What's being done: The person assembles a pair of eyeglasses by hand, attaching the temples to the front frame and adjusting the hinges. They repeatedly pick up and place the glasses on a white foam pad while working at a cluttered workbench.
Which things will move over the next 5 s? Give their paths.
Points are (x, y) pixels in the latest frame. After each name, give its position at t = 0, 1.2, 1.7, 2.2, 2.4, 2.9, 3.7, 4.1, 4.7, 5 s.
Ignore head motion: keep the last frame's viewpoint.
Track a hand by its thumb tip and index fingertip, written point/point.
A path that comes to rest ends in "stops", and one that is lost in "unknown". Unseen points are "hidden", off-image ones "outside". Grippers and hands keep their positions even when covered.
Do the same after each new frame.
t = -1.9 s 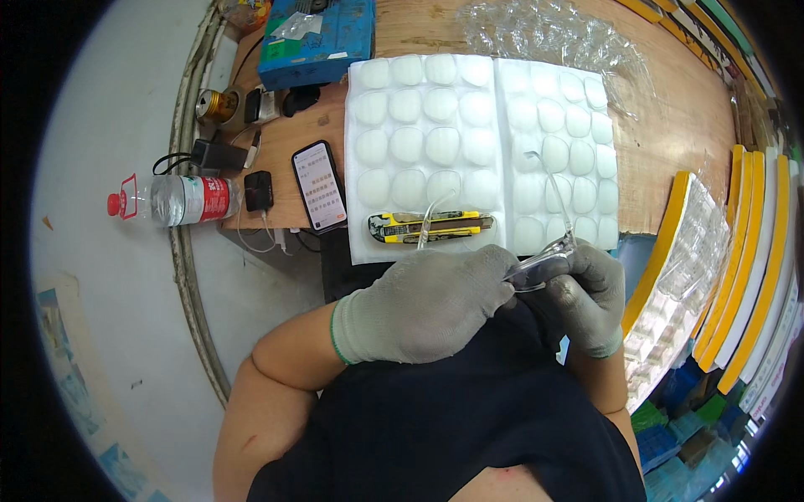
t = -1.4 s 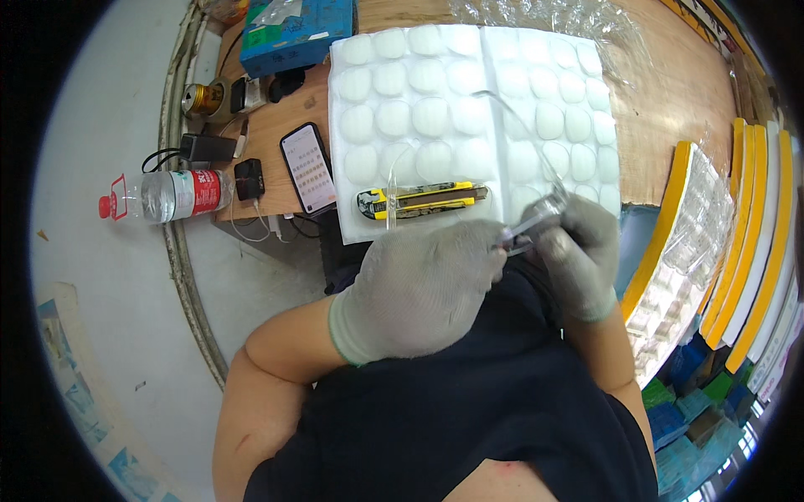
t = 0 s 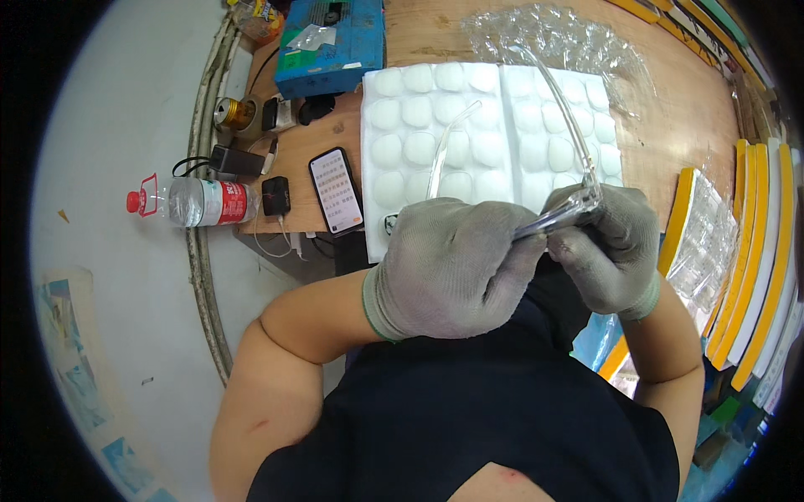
clear plastic eyeglasses: (548, 220) (555, 204) (526, 214) (520, 264) (535, 255) (541, 254) (554, 203) (649, 169) hidden hidden
bunch of clear eyeglass frames: (550, 40) (550, 40) (550, 40) (550, 40) (550, 40) (550, 40) (550, 40) (550, 40) (550, 51) (518, 42)
left hand: (527, 239)/(524, 226) (461, 83)/(451, 73) (492, 229)/(490, 219) (511, 294)/(506, 275) (514, 273)/(511, 258) (520, 280)/(516, 257) (539, 235)/(531, 215) (475, 130)/(475, 106) (482, 56)/(468, 48) (444, 48)/(427, 39)
right hand: (551, 235)/(549, 226) (603, 250)/(592, 233) (521, 268)/(523, 223) (539, 291)/(516, 289) (544, 286)/(530, 284) (543, 276)/(533, 269) (560, 245)/(554, 238) (644, 194)/(643, 190) (611, 47)/(619, 65) (581, 48)/(589, 51)

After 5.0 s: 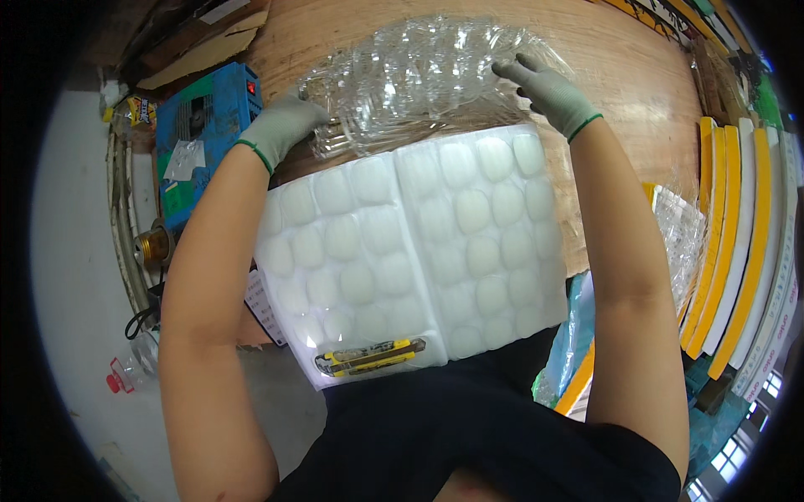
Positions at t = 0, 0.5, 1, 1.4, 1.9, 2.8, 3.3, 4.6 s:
clear plastic eyeglasses: hidden (283, 91) (358, 363) (404, 400) (437, 415) (405, 426) (417, 412) (408, 405)
left hand: (330, 115)/(313, 100) (273, 68)/(270, 78) (350, 388)/(346, 371) (391, 413)/(398, 394) (424, 441)/(426, 423) (396, 452)/(401, 437) (402, 441)/(405, 428) (281, 213)/(258, 198)
right hand: (503, 69)/(516, 63) (503, 156)/(507, 138) (499, 161)/(512, 145) (431, 419)/(430, 414) (462, 428)/(458, 412) (431, 440)/(427, 423) (440, 419)/(436, 413) (451, 427)/(454, 421)

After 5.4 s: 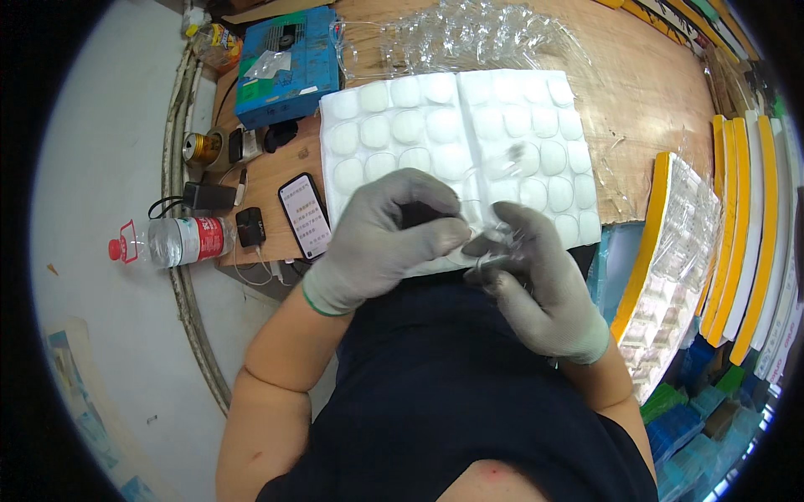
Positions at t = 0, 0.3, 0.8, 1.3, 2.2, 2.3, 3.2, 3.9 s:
clear plastic eyeglasses: (492, 232) (493, 250) (508, 234) (512, 244) (461, 251) (457, 250) (535, 250) (622, 177)
left hand: (455, 235)/(446, 208) (474, 263)/(479, 234) (505, 256)/(502, 242) (492, 259)/(494, 230) (462, 270)/(465, 263) (445, 261)/(452, 257) (510, 273)/(509, 252) (481, 183)/(475, 157)
right hand: (507, 276)/(505, 208) (505, 277)/(480, 267) (528, 265)/(508, 263) (518, 263)/(506, 260) (497, 291)/(489, 266) (486, 285)/(480, 260) (526, 272)/(528, 259) (631, 199)/(632, 186)

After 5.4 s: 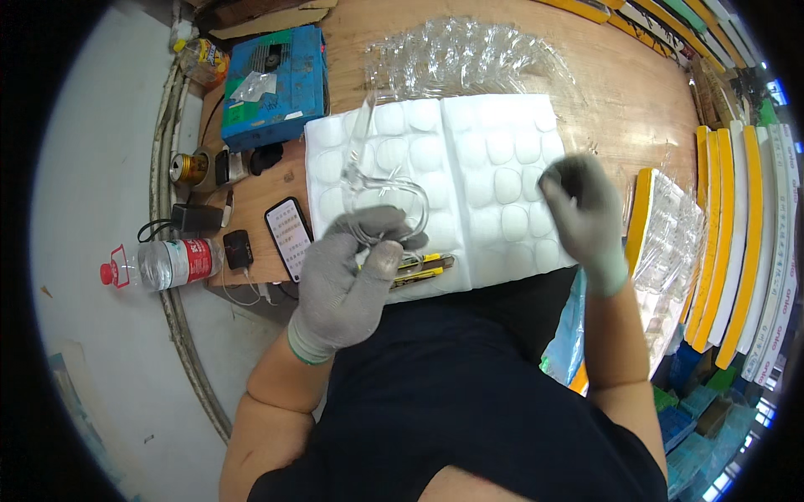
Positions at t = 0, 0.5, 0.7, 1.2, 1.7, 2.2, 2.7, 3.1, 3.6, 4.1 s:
clear plastic eyeglasses: (383, 211) (488, 268) (477, 291) (460, 300) (477, 307) (492, 318) (492, 269) (461, 363) (400, 450) (459, 276)
left hand: (394, 248)/(398, 213) (465, 303)/(473, 288) (462, 322)/(470, 314) (443, 326)/(444, 326) (452, 329)/(453, 320) (462, 340)/(469, 320) (459, 305)/(460, 285) (423, 144)/(410, 139) (361, 123)/(332, 101) (368, 132)/(340, 108)
right hand: (544, 184)/(550, 175) (515, 285)/(516, 260) (507, 315)/(500, 303) (484, 316)/(484, 306) (490, 335)/(489, 328) (485, 334)/(479, 328) (480, 303)/(489, 255) (513, 406)/(534, 391) (466, 461)/(453, 448) (467, 343)/(481, 259)

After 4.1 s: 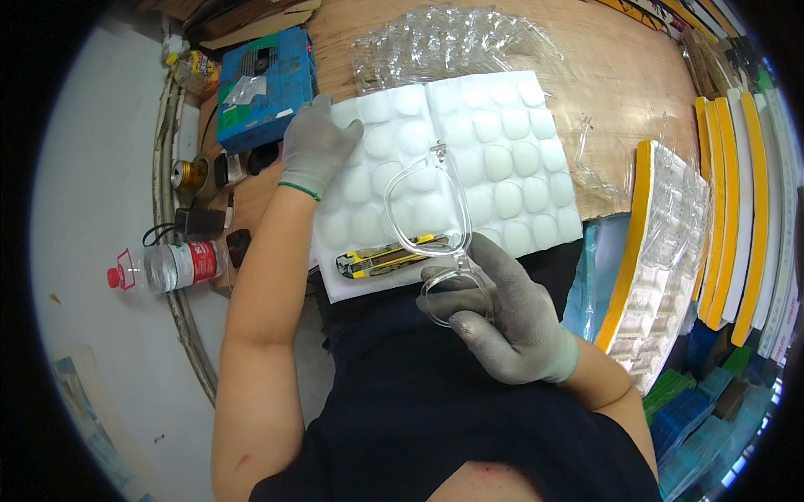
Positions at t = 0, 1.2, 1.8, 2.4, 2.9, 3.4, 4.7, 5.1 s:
clear plastic eyeglasses: (446, 251) (437, 280) (471, 299) (491, 316) (498, 281) (575, 175) hidden hidden
left hand: (356, 124)/(328, 104) (428, 309)/(420, 280) (453, 329)/(451, 311) (469, 328)/(472, 302) (484, 292)/(484, 271) (488, 257)/(490, 234) (534, 300)/(533, 275) (446, 302)/(443, 275)
right hand: (459, 321)/(467, 232) (472, 299)/(451, 306) (491, 304)/(468, 303) (486, 330)/(482, 310) (497, 281)/(483, 255) (589, 190)/(586, 180) (651, 293)/(660, 273) (550, 194)/(538, 172)

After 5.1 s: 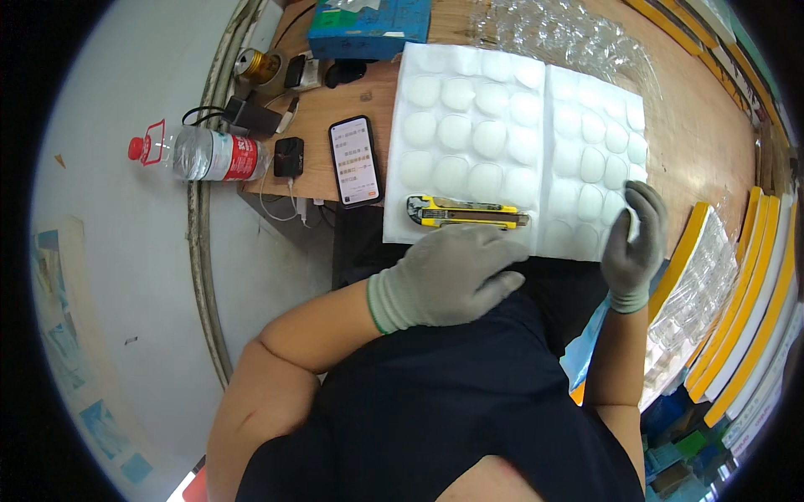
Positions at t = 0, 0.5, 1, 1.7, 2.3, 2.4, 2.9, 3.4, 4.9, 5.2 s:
clear plastic eyeglasses: hidden hidden hidden hidden outside outside (558, 248) (559, 248) (555, 270) (559, 285)
clear eyeglass lens: hidden hidden hidden hidden (595, 156) (591, 176) (598, 270) (575, 258) (560, 275) (566, 295)
left hand: (514, 280)/(519, 252) (451, 303)/(460, 287) (489, 281)/(500, 261) (503, 12)/outside outside outside (534, 266)/(571, 224) (546, 275)/(536, 257) (533, 293)/(534, 277) (531, 294)/(541, 280)
right hand: (629, 214)/(630, 190) (531, 207)/(521, 191) (525, 357)/(590, 204) (602, 178)/(606, 153) (588, 150)/(598, 145) (597, 188)/(609, 183) (609, 284)/(618, 273) (579, 267)/(591, 240) (571, 278)/(567, 285) (560, 314)/(567, 303)

